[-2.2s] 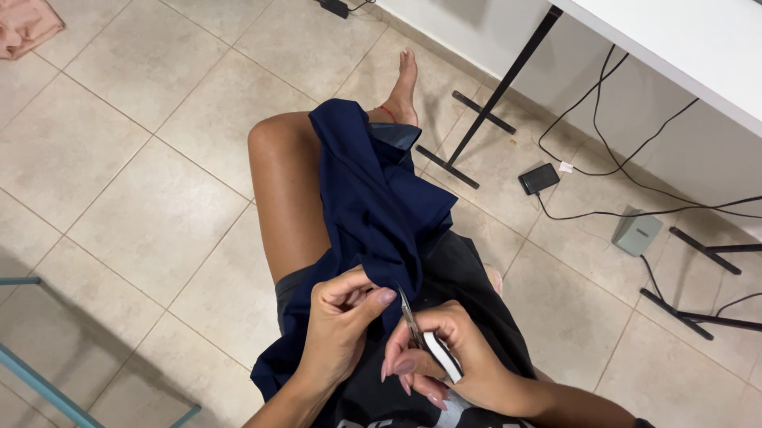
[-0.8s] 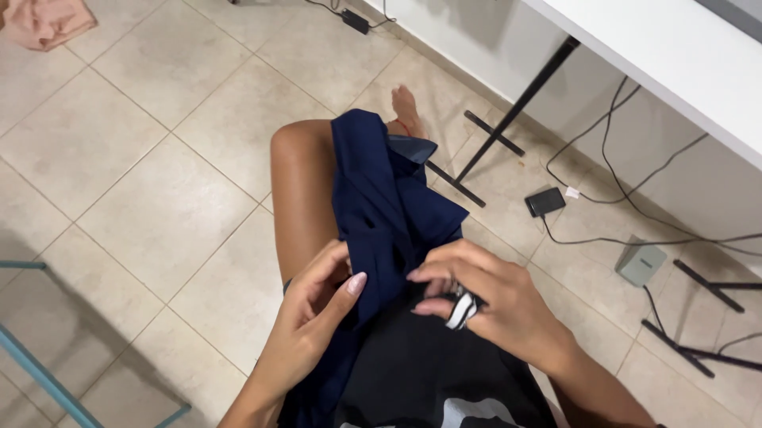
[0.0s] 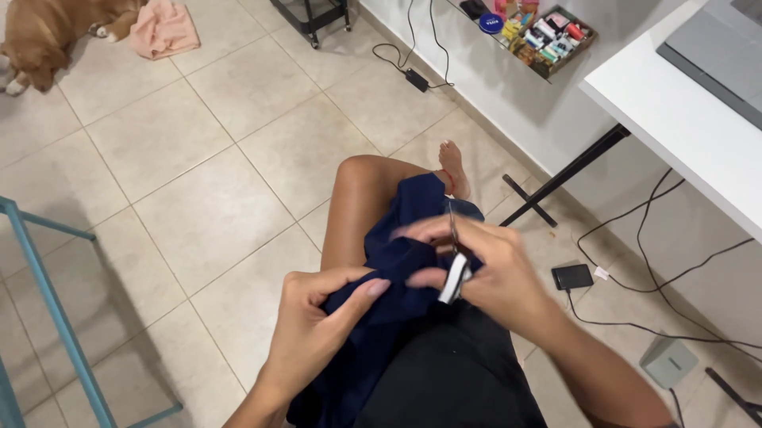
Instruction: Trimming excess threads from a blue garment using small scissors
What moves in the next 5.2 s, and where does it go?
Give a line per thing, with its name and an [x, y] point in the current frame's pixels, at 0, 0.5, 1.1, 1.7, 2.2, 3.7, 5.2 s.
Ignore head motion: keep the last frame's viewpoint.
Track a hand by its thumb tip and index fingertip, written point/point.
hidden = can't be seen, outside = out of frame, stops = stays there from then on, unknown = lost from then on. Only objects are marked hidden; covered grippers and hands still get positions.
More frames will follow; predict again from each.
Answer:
navy blue trousers: [391, 271] [387, 267] [378, 262] [398, 264] [403, 269] [405, 274] [409, 277]
small metal scissors with striped ribbon: [456, 252] [429, 284] [416, 278] [421, 329] [404, 376] [420, 380] [432, 392]
left hand: [385, 280]/[388, 296] [369, 267]/[330, 318] [371, 272]/[370, 311] [387, 295]/[364, 318] [354, 330]/[362, 333] [381, 361]/[353, 369] [401, 372]/[388, 376]
right hand: [407, 286]/[412, 241] [479, 241]/[477, 278] [448, 225]/[461, 263] [419, 370]/[415, 353] [383, 407]/[385, 384] [423, 407]/[393, 416] [421, 410]/outside

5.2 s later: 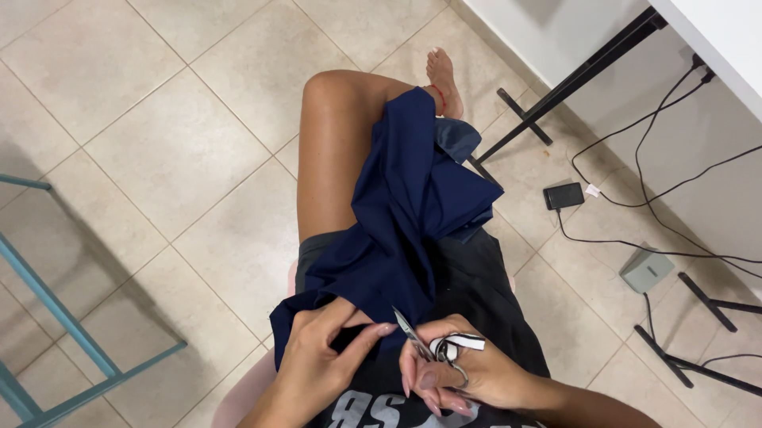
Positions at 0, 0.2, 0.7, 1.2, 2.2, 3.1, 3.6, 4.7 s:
navy blue trousers: [395, 220] [395, 222] [396, 222] [397, 221] [408, 221] [430, 217] stops
small metal scissors with striped ribbon: [426, 350] [429, 354] [431, 356] [435, 362] [460, 376] [499, 380] [485, 371] [481, 372]
left hand: [391, 327]/[377, 332] [393, 331]/[378, 336] [396, 338]/[388, 319] [397, 338]/[388, 334] [419, 333]/[410, 328] [452, 338]/[440, 327] [450, 323]/[443, 317] [451, 326]/[446, 319]
right hand: [414, 377]/[413, 387] [409, 387]/[417, 390] [403, 401]/[415, 391] [414, 401]/[419, 398] [425, 420]/[435, 405] outside/[470, 419] [442, 396]/[457, 394] [437, 406]/[456, 397]

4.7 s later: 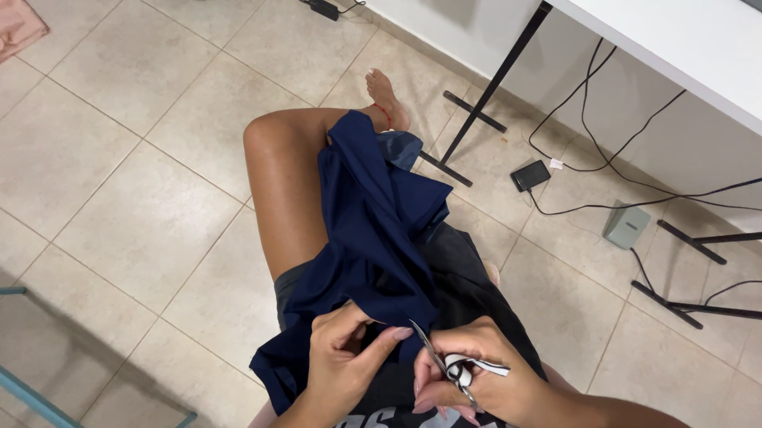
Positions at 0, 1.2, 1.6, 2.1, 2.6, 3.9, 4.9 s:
navy blue trousers: [369, 232] [351, 217] [356, 215] [318, 249] [236, 163] [288, 125] [335, 170]
small metal scissors with striped ribbon: [443, 364] [395, 289] [393, 298] [374, 183] [295, 56] [324, 223] [374, 230]
left hand: [410, 328]/[403, 322] [349, 285]/[347, 268] [304, 282]/[320, 269] [110, 405]/outside unknown
right hand: [406, 407]/[425, 395] [361, 282]/[364, 275] [352, 278]/[375, 287] [372, 174]/[339, 176] [285, 28]/[266, 26] [306, 228]/[301, 249] [361, 250]/[372, 266]

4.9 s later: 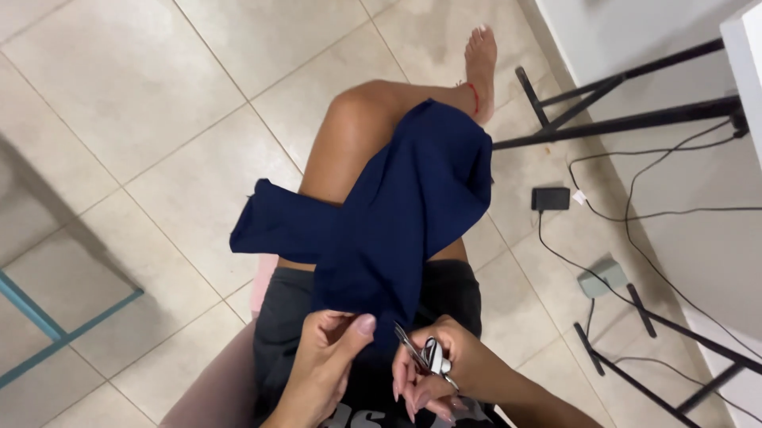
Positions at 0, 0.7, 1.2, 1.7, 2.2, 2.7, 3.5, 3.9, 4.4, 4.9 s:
navy blue trousers: [393, 214] [403, 246] [405, 270] [407, 278] [410, 283] [408, 281] [409, 286] [409, 288] [408, 287] [411, 281]
small metal scissors with striped ribbon: [421, 359] [424, 408] outside outside outside outside outside outside outside outside
left hand: [371, 317]/[362, 338] [384, 367]/[373, 380] [395, 421]/[389, 413] [398, 423]/outside outside [399, 425]/outside outside outside outside [401, 427]/outside
right hand: [404, 407]/[401, 393] outside outside outside outside outside outside outside outside outside

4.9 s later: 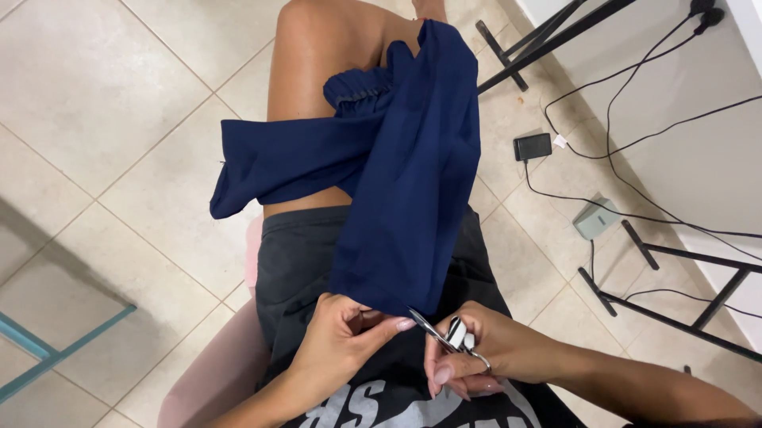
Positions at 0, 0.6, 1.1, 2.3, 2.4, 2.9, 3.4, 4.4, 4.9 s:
navy blue trousers: [395, 166] [396, 167] [396, 167] [396, 168] [397, 168] [398, 167] [395, 166] [357, 131] [351, 138]
small metal scissors with striped ribbon: [446, 341] [445, 340] [446, 337] [442, 343] [443, 343] [444, 340] [440, 340] [313, 183] [343, 194]
left hand: [414, 320]/[350, 335] [413, 320]/[357, 341] [413, 321]/[360, 342] [401, 316]/[389, 335] [402, 318]/[405, 323] [405, 320]/[407, 324] [404, 317]/[379, 330] [273, 193]/[255, 168] [251, 213]/[246, 200]
right hand: [428, 380]/[436, 392] [430, 378]/[440, 390] [431, 369]/[439, 388] [415, 391]/[430, 388] [418, 388]/[430, 389] [431, 372]/[437, 390] [423, 376]/[428, 383] [291, 179]/[287, 165] [309, 189]/[319, 180]

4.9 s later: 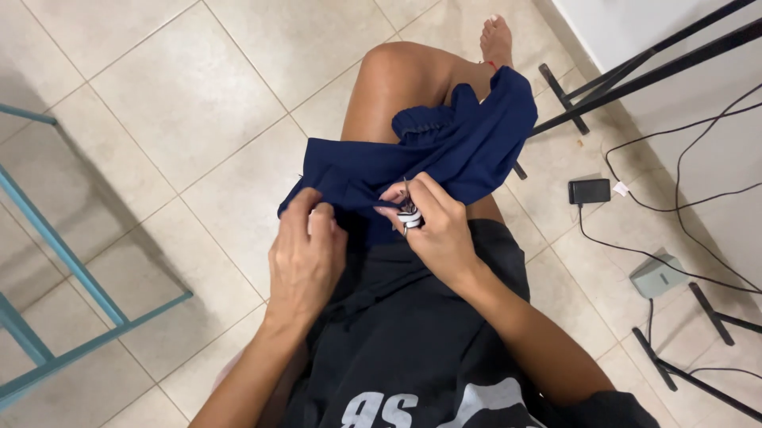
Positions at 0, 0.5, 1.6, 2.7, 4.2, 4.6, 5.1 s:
navy blue trousers: [423, 164] [441, 174] [451, 190] [452, 190] [461, 190] stops
small metal scissors with striped ribbon: [408, 212] [443, 334] [450, 361] [446, 361] [464, 312] [450, 341] [451, 367]
left hand: [328, 218]/[326, 206] [386, 282]/[377, 278] [412, 332]/[412, 318] [414, 334]/[419, 325] [391, 306]/[398, 310] [412, 306]/[406, 295] [410, 323]/[405, 324]
right hand: [379, 204]/[390, 197] [407, 372]/[412, 327] [421, 402]/[433, 397] [410, 392]/[430, 388] [416, 307]/[430, 301] [422, 295]/[429, 299] [441, 407]/[424, 372]

